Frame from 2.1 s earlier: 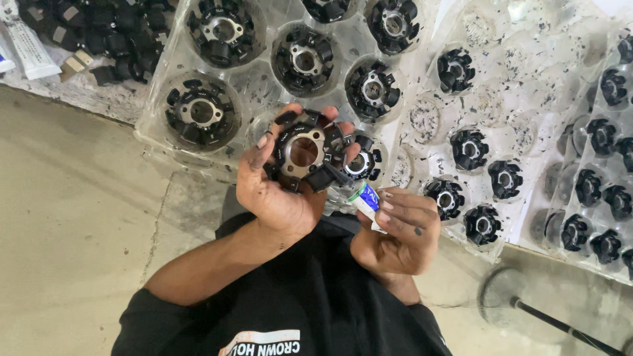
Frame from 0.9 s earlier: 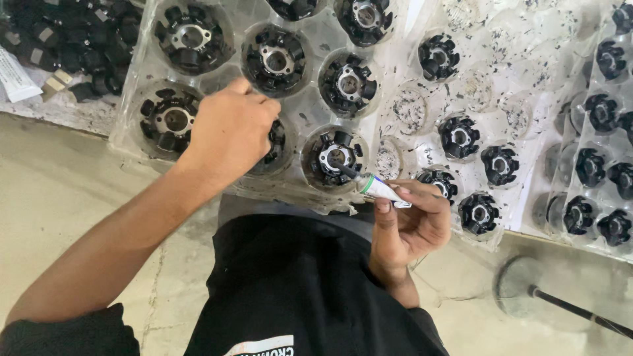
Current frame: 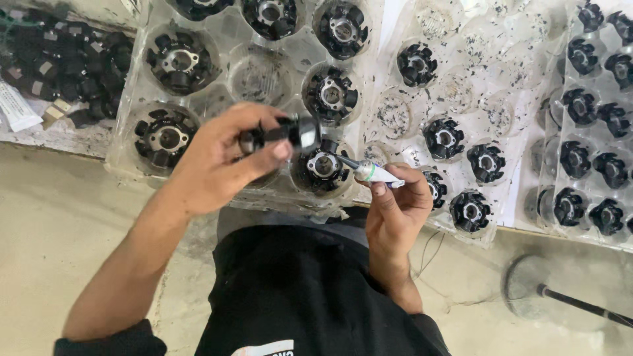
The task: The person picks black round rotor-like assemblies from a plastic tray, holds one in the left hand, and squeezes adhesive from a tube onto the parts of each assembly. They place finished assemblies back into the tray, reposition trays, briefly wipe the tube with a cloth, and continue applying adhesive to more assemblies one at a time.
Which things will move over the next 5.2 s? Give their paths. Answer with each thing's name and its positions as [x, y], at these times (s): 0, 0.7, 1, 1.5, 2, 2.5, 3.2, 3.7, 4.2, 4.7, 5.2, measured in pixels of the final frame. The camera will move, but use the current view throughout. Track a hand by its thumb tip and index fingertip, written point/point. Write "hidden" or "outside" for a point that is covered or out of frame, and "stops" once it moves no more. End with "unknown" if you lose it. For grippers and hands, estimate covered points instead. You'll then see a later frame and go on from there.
white and blue adhesive tube: [374, 173] [351, 208] [347, 206] [349, 207] [349, 203] [347, 203] [390, 196] [398, 192] [400, 195] [373, 217] [370, 223]
black round rotor assembly: [282, 135] [290, 159] [290, 161] [288, 157] [285, 163] [285, 163] [263, 84] [261, 79] stops
black round rotor assembly: [331, 95] [331, 95] [331, 95] [331, 95] [331, 95] [331, 95] [331, 95] [337, 97] [337, 166] stops
left hand: [285, 156]/[277, 135] [272, 171]/[302, 138] [288, 172]/[309, 140] [266, 161]/[295, 136] [248, 159]/[279, 129] [247, 151]/[282, 132] [258, 53]/[272, 47] [338, 124]/[319, 104] [322, 175]/[321, 142] [304, 180]/[327, 149] [320, 186]/[340, 156]
right hand: [380, 187]/[395, 174] [352, 212]/[368, 220] [348, 210]/[363, 219] [354, 212]/[364, 219] [350, 206]/[367, 214] [350, 207]/[363, 215] [394, 204]/[414, 207] [401, 206]/[420, 198] [401, 203]/[419, 201] [371, 221]/[392, 231] [370, 228]/[384, 238]

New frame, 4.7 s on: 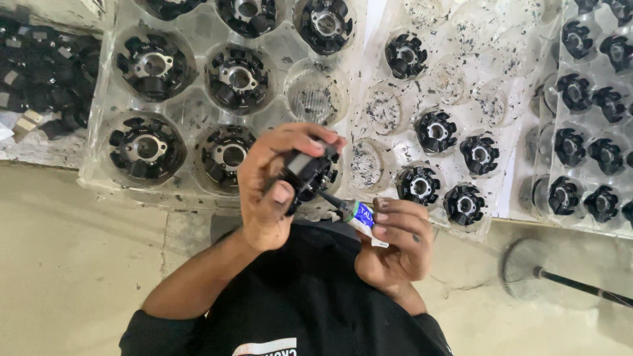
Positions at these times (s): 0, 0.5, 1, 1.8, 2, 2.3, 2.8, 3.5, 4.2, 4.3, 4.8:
white and blue adhesive tube: [362, 218] [359, 224] [359, 224] [364, 216] [360, 216] [389, 210] [402, 215] [402, 208] [373, 208] [365, 213] [347, 229]
black round rotor assembly: [307, 175] [309, 176] [301, 172] [300, 172] [300, 170] [308, 151] [322, 100] [317, 93] stops
black round rotor assembly: [311, 167] [311, 167] [311, 167] [311, 167] [311, 167] [311, 167] [311, 167] [315, 180] [273, 137] [274, 150] [288, 180]
left hand: [284, 188]/[309, 153] [301, 194]/[323, 160] [282, 180]/[309, 150] [257, 154]/[297, 137] [256, 149]/[298, 136] [265, 127]/[305, 119] [321, 81]/[325, 76] [333, 212]/[310, 179] [240, 160]/[266, 100] [230, 155]/[268, 107] [271, 197]/[300, 162]
right hand: [360, 222]/[382, 232] [359, 229]/[373, 239] [360, 229]/[377, 240] [366, 221]/[380, 232] [365, 220]/[377, 230] [388, 215]/[410, 225] [407, 226]/[429, 231] [408, 218]/[428, 218] [375, 220]/[397, 214] [363, 223]/[386, 224] [347, 235]/[361, 245]

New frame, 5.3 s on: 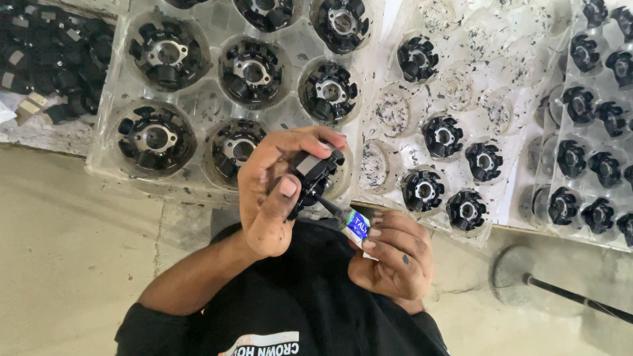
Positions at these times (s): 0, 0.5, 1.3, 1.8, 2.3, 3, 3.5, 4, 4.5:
white and blue adhesive tube: [356, 226] [356, 225] [361, 215] [389, 217] [405, 199] [369, 182] [363, 209] [355, 222] [349, 221]
black round rotor assembly: [312, 178] [294, 173] [300, 169] [307, 150] [326, 168] stops
black round rotor assembly: [184, 2] [184, 2] [184, 2] [184, 2] [184, 2] outside [240, 124] [292, 186] [304, 185]
left hand: [290, 184]/[319, 155] [250, 166]/[287, 137] [260, 153]/[295, 134] [280, 123]/[309, 114] [332, 144]/[343, 128] outside [193, 136]/[218, 72] [283, 190]/[305, 150] [289, 188]/[311, 154]
right hand: [358, 229]/[374, 241] [360, 228]/[375, 238] [358, 215]/[375, 230] [387, 221]/[410, 229] [406, 205]/[427, 213] [373, 198]/[390, 193] [366, 214]/[386, 220] [360, 224]/[374, 234] [354, 219]/[368, 237]

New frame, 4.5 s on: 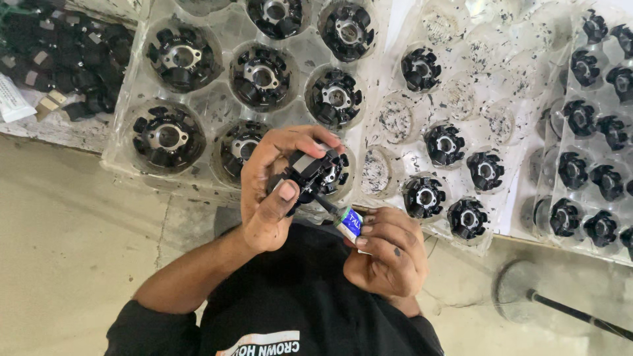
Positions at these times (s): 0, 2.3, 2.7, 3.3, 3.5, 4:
white and blue adhesive tube: [350, 223] [397, 206] [409, 202] [400, 190] [377, 191] [356, 219]
black round rotor assembly: [307, 176] outside outside stops
black round rotor assembly: hidden outside outside [283, 66] [283, 126] [302, 166]
left hand: [293, 186]/[315, 156] outside outside [279, 80]/[272, 32] [257, 141]/[273, 91] [268, 138]/[310, 127]
right hand: [355, 222]/[368, 239] [394, 215]/[413, 221] [403, 219]/[424, 217] [398, 199]/[417, 201] [377, 195]/[394, 198] [354, 217]/[371, 232]

